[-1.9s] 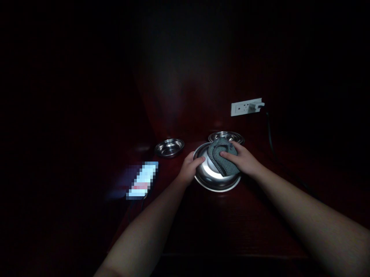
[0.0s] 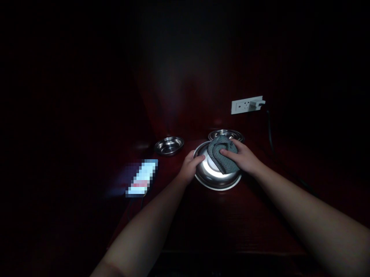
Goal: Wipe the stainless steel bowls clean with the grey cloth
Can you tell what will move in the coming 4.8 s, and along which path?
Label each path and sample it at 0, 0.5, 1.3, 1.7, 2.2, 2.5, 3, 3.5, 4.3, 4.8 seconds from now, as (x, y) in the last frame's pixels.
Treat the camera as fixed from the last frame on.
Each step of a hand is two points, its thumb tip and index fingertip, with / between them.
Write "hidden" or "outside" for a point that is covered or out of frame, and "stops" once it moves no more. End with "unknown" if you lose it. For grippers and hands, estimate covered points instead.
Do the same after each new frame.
grey cloth: (223, 155) (223, 155) (223, 154) (224, 155) (224, 154) (224, 154) (224, 154) (224, 153) (229, 147) (226, 149)
left hand: (204, 156)/(203, 153) (204, 156)/(204, 153) (204, 156)/(204, 153) (205, 156)/(204, 152) (206, 156)/(205, 153) (206, 156)/(205, 153) (206, 156)/(205, 153) (206, 156)/(206, 153) (211, 160)/(206, 152) (208, 157)/(204, 150)
right hand: (220, 151)/(220, 144) (221, 150)/(220, 144) (221, 150)/(221, 144) (221, 150)/(221, 144) (221, 150)/(221, 144) (221, 150)/(221, 144) (222, 151)/(226, 141) (222, 150)/(224, 144) (227, 143)/(231, 140) (223, 147)/(228, 141)

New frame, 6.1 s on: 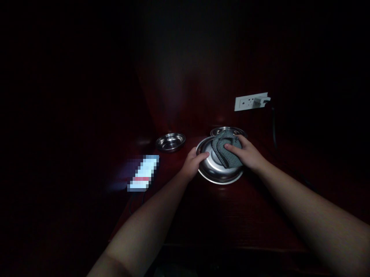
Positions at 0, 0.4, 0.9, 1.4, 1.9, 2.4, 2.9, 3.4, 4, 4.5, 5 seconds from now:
left hand: (209, 154)/(208, 148) (210, 154)/(208, 148) (210, 153)/(209, 148) (208, 152)/(209, 149) (210, 153)/(210, 149) (206, 150)/(206, 146) (205, 149)/(206, 147) (203, 149)/(205, 147) (206, 153)/(205, 147) stops
right hand: (225, 146)/(227, 139) (232, 139)/(228, 141) (228, 142)/(227, 140) (227, 143)/(226, 141) (233, 137)/(235, 137) (229, 141)/(229, 141) (228, 143)/(227, 142) (227, 143)/(226, 142) (231, 140)/(229, 140) stops

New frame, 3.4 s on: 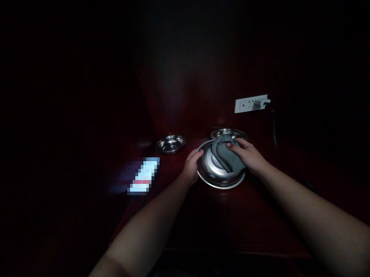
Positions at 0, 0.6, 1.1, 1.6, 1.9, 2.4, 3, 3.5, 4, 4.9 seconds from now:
right hand: (227, 144)/(226, 144) (231, 141)/(229, 141) (231, 141)/(229, 140) (231, 142)/(229, 141) (230, 141)/(229, 142) (230, 142)/(229, 141) (230, 142)/(229, 141) (230, 142)/(234, 144) stops

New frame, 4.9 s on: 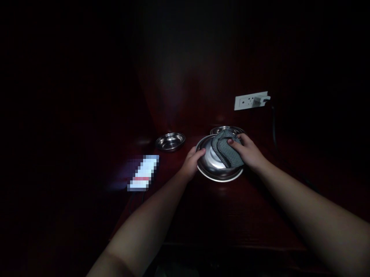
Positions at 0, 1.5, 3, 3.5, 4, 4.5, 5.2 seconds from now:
grey cloth: (228, 149) (228, 151) (233, 144) (230, 146) stops
left hand: (206, 150)/(206, 147) (206, 149)/(206, 148) (212, 158)/(210, 150) (207, 152)/(205, 146) stops
right hand: (229, 142)/(233, 142) (228, 142)/(231, 142) (235, 137)/(239, 137) (231, 139)/(236, 140) (230, 140)/(234, 142) stops

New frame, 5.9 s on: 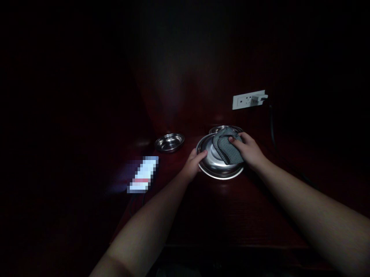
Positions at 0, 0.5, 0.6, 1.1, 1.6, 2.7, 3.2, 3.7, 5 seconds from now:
grey cloth: (228, 146) (228, 146) (228, 146) (227, 148) (227, 149) (233, 138) (227, 144) (228, 145) (227, 152)
left hand: (207, 151)/(205, 146) (207, 151)/(205, 146) (207, 150)/(206, 146) (205, 149)/(206, 147) (204, 150)/(206, 149) (204, 151)/(206, 145) (207, 153)/(204, 146) (207, 151)/(205, 146) (192, 144)/(212, 153)
right hand: (229, 138)/(233, 140) (229, 139)/(233, 140) (229, 138)/(233, 140) (227, 140)/(231, 141) (226, 141)/(229, 140) (236, 131)/(236, 132) (228, 138)/(231, 135) (229, 138)/(229, 136) (234, 147)/(235, 149)

